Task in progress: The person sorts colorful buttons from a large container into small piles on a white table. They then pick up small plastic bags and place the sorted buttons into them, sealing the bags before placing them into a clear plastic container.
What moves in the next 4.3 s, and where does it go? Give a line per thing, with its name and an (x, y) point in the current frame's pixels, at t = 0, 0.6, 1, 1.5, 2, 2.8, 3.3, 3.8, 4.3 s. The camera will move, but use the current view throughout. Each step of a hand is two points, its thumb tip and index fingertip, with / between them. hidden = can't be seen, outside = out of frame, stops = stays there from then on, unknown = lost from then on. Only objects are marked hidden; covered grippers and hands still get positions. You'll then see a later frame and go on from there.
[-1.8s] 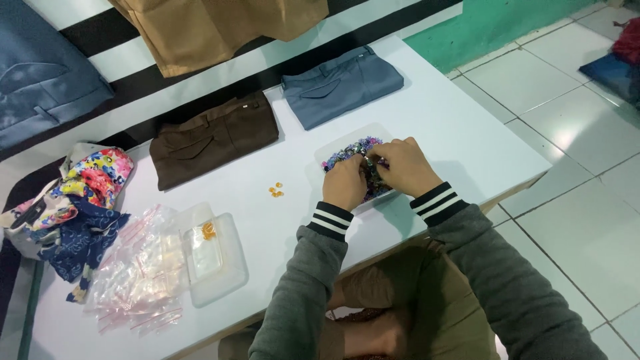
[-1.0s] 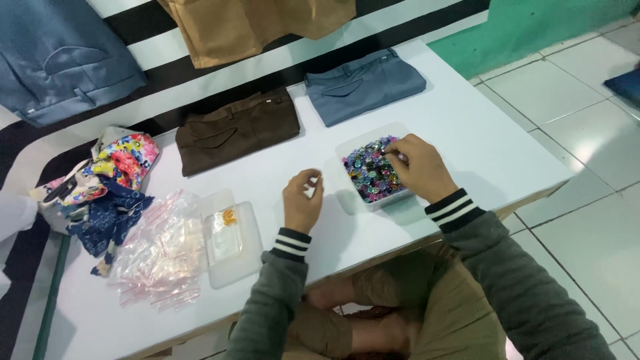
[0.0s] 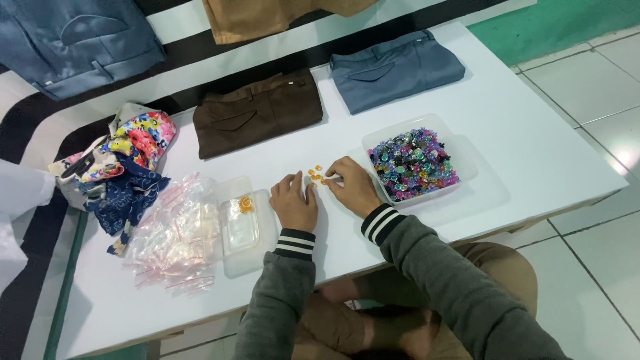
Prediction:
left hand: (307, 187)/(301, 176) (323, 189)/(305, 175) (331, 206)/(306, 191) (387, 215)/(380, 196) (379, 168)/(386, 160) (390, 181)/(392, 180) (392, 184)/(395, 181) (397, 179)/(401, 172) (396, 175)/(402, 168)
right hand: (326, 180)/(326, 176) (326, 182)/(319, 167) (333, 198)/(329, 178) (398, 197)/(389, 182) (414, 172)/(412, 166) (421, 187)/(414, 187) (416, 190)/(410, 185) (415, 172)/(406, 161) (414, 184)/(404, 165)

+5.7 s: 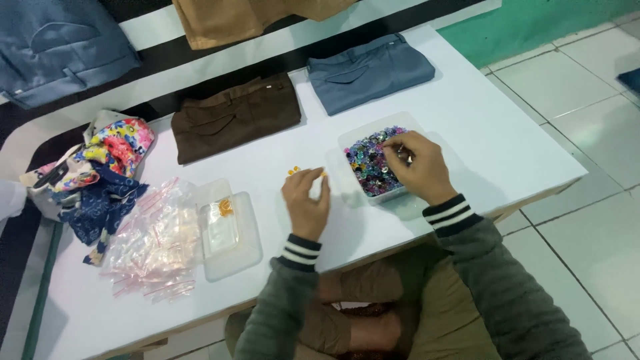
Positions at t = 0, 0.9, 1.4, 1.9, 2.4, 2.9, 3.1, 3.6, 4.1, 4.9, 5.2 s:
small clear zip bag: hidden hidden hidden hidden hidden hidden hidden hidden hidden (156, 264) (252, 189)
left hand: (324, 179)/(323, 171) (295, 196)/(294, 192) (289, 194)/(290, 185) (288, 187)/(287, 176) (285, 185)/(287, 173) (295, 219)/(286, 198) (304, 246)/(289, 225) (236, 299)/(230, 287) (182, 284)/(178, 284) (141, 260)/(147, 258) (234, 186)/(239, 191)
right hand: (384, 150)/(383, 145) (304, 190)/(302, 186) (308, 179)/(301, 177) (304, 177)/(296, 175) (304, 171)/(293, 169) (318, 184)/(311, 171) (323, 208)/(318, 192) (274, 274)/(270, 276) (248, 285)/(249, 281) (255, 262)/(254, 245) (270, 190)/(267, 175)

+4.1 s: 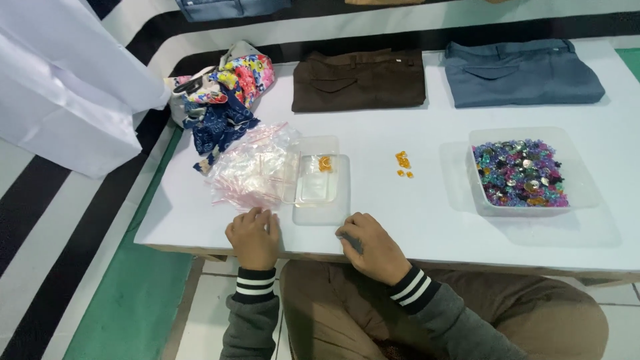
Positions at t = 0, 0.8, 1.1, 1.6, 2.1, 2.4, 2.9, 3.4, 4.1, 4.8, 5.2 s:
small clear zip bag: hidden (283, 188) (381, 152) (403, 126) (398, 131) (399, 135) (401, 131) (391, 128) (402, 139) (393, 136) (387, 134)
left hand: (274, 216)/(269, 214) (273, 179)/(278, 179) (366, 144)/(367, 150) (405, 125)/(401, 125) (393, 128)/(396, 130) (404, 130)/(402, 135) (397, 138)/(397, 139) (394, 138)/(398, 128) (407, 153)/(411, 126) (405, 139)/(394, 119) (403, 136)/(388, 117)
right hand: (340, 240)/(338, 237) (355, 222)/(357, 206) (397, 160)/(400, 144) (403, 137)/(399, 132) (398, 140)/(395, 129) (399, 143)/(399, 130) (415, 131)/(412, 122) (408, 138)/(403, 128) (410, 135)/(404, 132) (415, 131)/(411, 132) (411, 159)/(405, 148)

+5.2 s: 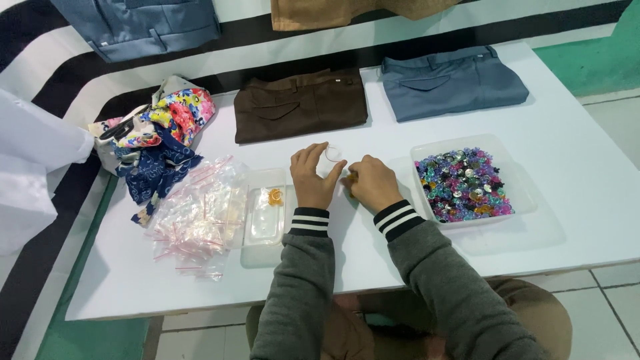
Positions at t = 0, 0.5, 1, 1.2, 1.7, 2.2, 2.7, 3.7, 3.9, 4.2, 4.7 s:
small clear zip bag: (329, 161) (330, 160) (337, 163) (331, 161) (331, 161) (337, 162) (331, 162) (332, 162) (330, 162) (334, 163) (343, 167)
bunch of orange buttons: (349, 182) (349, 182) (349, 182) (349, 182) (354, 183) (361, 182) (330, 174) (331, 171) (329, 171) (332, 172) (343, 177)
left hand: (345, 161)/(328, 144) (348, 160)/(328, 144) (355, 164)/(339, 145) (350, 159)/(330, 143) (351, 159)/(330, 145) (356, 162)/(336, 145) (350, 159)/(330, 145) (351, 159)/(329, 145) (349, 158)/(328, 145) (353, 160)/(331, 145) (361, 169)/(346, 147)
right hand: (358, 182)/(351, 171) (354, 173)/(350, 168) (344, 147)/(346, 141) (360, 148)/(362, 149) (361, 183)/(357, 174) (353, 145)/(354, 141) (359, 180)/(366, 175) (350, 188)/(357, 174) (357, 197)/(354, 193) (357, 159)/(357, 153) (355, 154)/(356, 149)

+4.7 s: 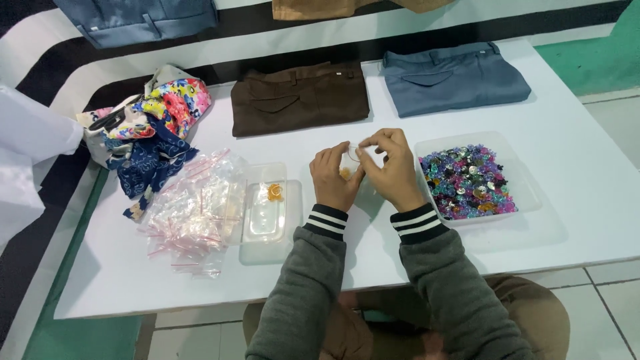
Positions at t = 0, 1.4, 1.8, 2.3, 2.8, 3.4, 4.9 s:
small clear zip bag: (350, 163) (305, 180) (261, 201) (266, 197) (276, 188) stops
bunch of orange buttons: (345, 173) (324, 181) (275, 192) (275, 194) (280, 185) stops
left hand: (364, 165)/(348, 143) (284, 186)/(281, 176) (243, 211)/(241, 211) (256, 211)/(250, 211) (235, 222)/(233, 215) (298, 207)/(286, 190) (427, 161)/(440, 160)
right hand: (359, 150)/(361, 145) (314, 178)/(318, 165) (270, 196)/(269, 188) (277, 201)/(278, 201) (278, 188)/(274, 172) (351, 224)/(341, 206) (450, 177)/(447, 171)

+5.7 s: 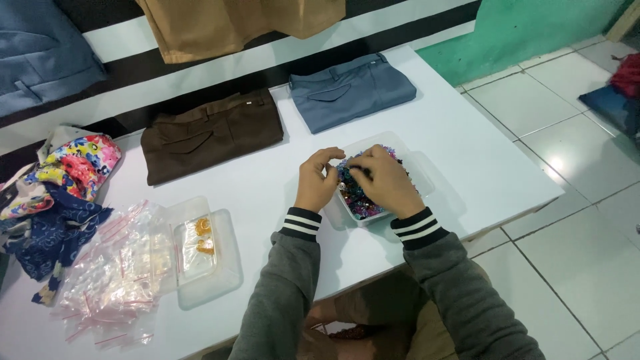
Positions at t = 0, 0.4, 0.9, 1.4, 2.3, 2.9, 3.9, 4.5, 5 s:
left hand: (328, 168)/(346, 155) (329, 168)/(343, 161) (325, 168)/(340, 162) (357, 178)/(367, 174) (348, 173)/(352, 170) (348, 182)/(353, 173) (341, 165)/(349, 155) (350, 164)/(355, 151) (342, 162)/(350, 151)
right hand: (351, 169)/(348, 163) (354, 180)/(349, 178) (347, 186)/(347, 185) (382, 136)/(371, 142) (391, 162)/(380, 148) (384, 169)/(379, 161) (372, 162)/(368, 158) (367, 158)/(362, 151) (381, 160)/(376, 157)

